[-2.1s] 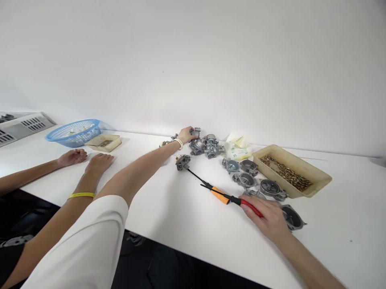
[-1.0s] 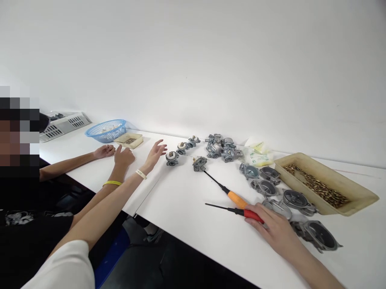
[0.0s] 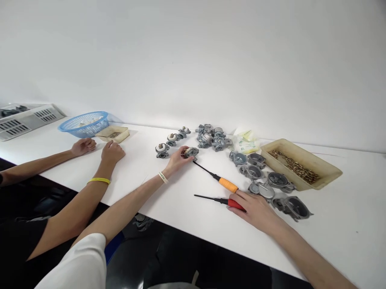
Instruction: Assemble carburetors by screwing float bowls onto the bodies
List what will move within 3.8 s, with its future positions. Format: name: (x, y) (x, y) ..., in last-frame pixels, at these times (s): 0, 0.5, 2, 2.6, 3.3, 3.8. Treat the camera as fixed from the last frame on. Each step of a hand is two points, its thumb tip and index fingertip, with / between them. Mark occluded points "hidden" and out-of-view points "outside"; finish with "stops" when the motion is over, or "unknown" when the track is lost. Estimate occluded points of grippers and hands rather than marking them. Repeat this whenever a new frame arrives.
carburetor body with white float: (191, 153) (210, 154) (231, 201) (226, 201) (225, 194) (226, 199)
gray metal float bowl: (296, 208) (296, 208) (286, 202) (227, 199) (225, 193) (227, 198)
left hand: (194, 157)/(189, 149) (208, 159)/(207, 147) (234, 221)/(233, 188) (212, 197)/(224, 192) (237, 197)/(240, 184) (230, 216)/(236, 178)
right hand: (230, 206)/(231, 199) (247, 191)/(245, 190) (281, 213)/(298, 191) (241, 207)/(216, 189) (229, 210)/(220, 184) (238, 220)/(223, 190)

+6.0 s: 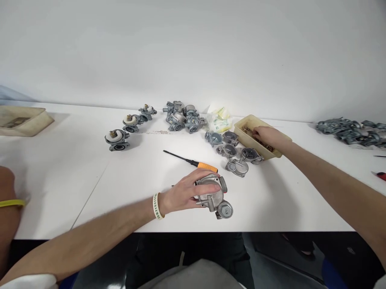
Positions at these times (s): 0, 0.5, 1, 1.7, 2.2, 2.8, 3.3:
gray metal float bowl: (214, 195) (213, 194) (215, 198) (212, 190) (212, 180) (213, 180) (212, 175)
small brass screw: hidden hidden (220, 180) (211, 173) hidden hidden (223, 178)
left hand: (210, 205)/(220, 187) (212, 205)/(221, 185) (212, 207)/(223, 191) (212, 207)/(207, 173) (210, 201)/(202, 164) (204, 184)/(210, 170) (200, 173)/(213, 163)

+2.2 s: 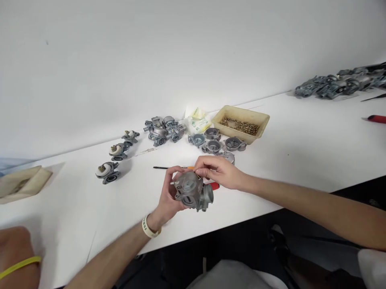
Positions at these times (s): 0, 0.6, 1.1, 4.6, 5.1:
carburetor body with white float: (192, 193) (191, 199) (192, 193) (178, 205) (181, 200)
gray metal float bowl: (193, 184) (192, 188) (199, 179) (227, 194) (230, 193)
small brass screw: hidden hidden (204, 178) (186, 196) (191, 192)
left hand: (193, 205)/(181, 172) (180, 192)/(189, 175) (180, 181)/(192, 167) (186, 229)/(184, 195) (198, 231)/(188, 213)
right hand: (195, 172)/(198, 176) (209, 187)/(202, 186) (207, 182)/(207, 186) unknown

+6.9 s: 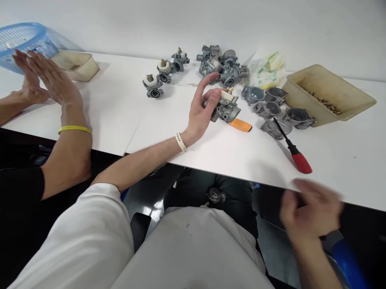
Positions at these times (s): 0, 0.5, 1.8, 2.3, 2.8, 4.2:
carburetor body with white float: (224, 106) (167, 169) (193, 186) (186, 202) (186, 207) (193, 230)
gray metal float bowl: (216, 195) (216, 189) (227, 187) (212, 203) (212, 201) (207, 232)
small brass screw: hidden hidden (216, 174) (204, 188) (201, 189) (207, 219)
left hand: (218, 87)/(220, 74) (160, 149)/(172, 155) (197, 217)/(190, 169) (205, 240)/(171, 188) (181, 232)/(182, 223) (198, 220)/(203, 197)
right hand: (274, 187)/(281, 173) (216, 194)/(212, 184) (237, 184)/(218, 170) (220, 205)/(204, 182) (213, 204)/(202, 180) (206, 242)/(197, 208)

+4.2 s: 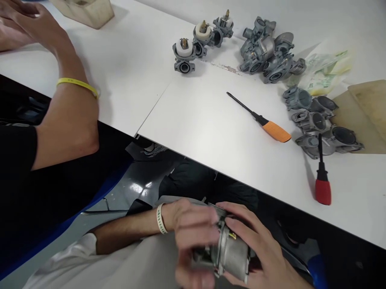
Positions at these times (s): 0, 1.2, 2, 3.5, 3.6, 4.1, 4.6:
red-handled screwdriver: (322, 174) (322, 174) (322, 174) (322, 174) (322, 174) (322, 173) (322, 268)
carburetor body with white float: (208, 239) (234, 224) (226, 214) (219, 200) (218, 199) (220, 198) (217, 196)
gray metal float bowl: (234, 253) (249, 244) (241, 231) (232, 214) (233, 212) (227, 207) (226, 208)
small brass screw: (232, 236) (253, 244) (243, 224) hidden (228, 197) (220, 194) (223, 198)
left hand: (214, 229)/(222, 203) (245, 259)/(237, 202) (222, 231)/(222, 195) (214, 204)/(214, 188) (214, 201)/(215, 187) (215, 199)/(214, 185) (216, 208)/(211, 183)
right hand: (224, 259)/(224, 222) (256, 248)/(253, 229) (242, 239)/(247, 228) (230, 233)/(236, 204) (246, 238)/(253, 200) (310, 180)/(327, 173) (334, 276)/(330, 264)

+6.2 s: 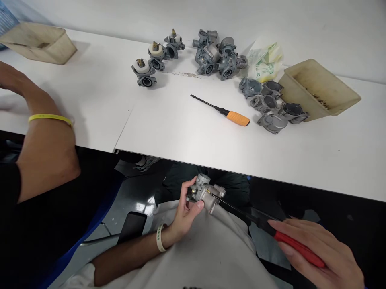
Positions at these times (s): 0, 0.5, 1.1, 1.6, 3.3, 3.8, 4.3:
red-handled screwdriver: (270, 230) (261, 215) (252, 212) (251, 210) (244, 202) (333, 181) (314, 141)
carburetor body with white float: (201, 189) (196, 188) (188, 192) (186, 190) (184, 183) (197, 158) (215, 124)
gray metal float bowl: (211, 197) (207, 192) (203, 192) (200, 190) (198, 187) (210, 162) (226, 131)
left hand: (199, 201)/(194, 181) (200, 199)/(191, 179) (198, 206)/(179, 184) (194, 205)/(178, 184) (192, 196)/(174, 178) unknown
right hand: (281, 237)/(273, 224) (275, 215)/(264, 215) (270, 213)/(257, 210) (267, 207)/(261, 221) (260, 198)/(267, 217) (340, 195)/(330, 175) (318, 159)/(314, 143)

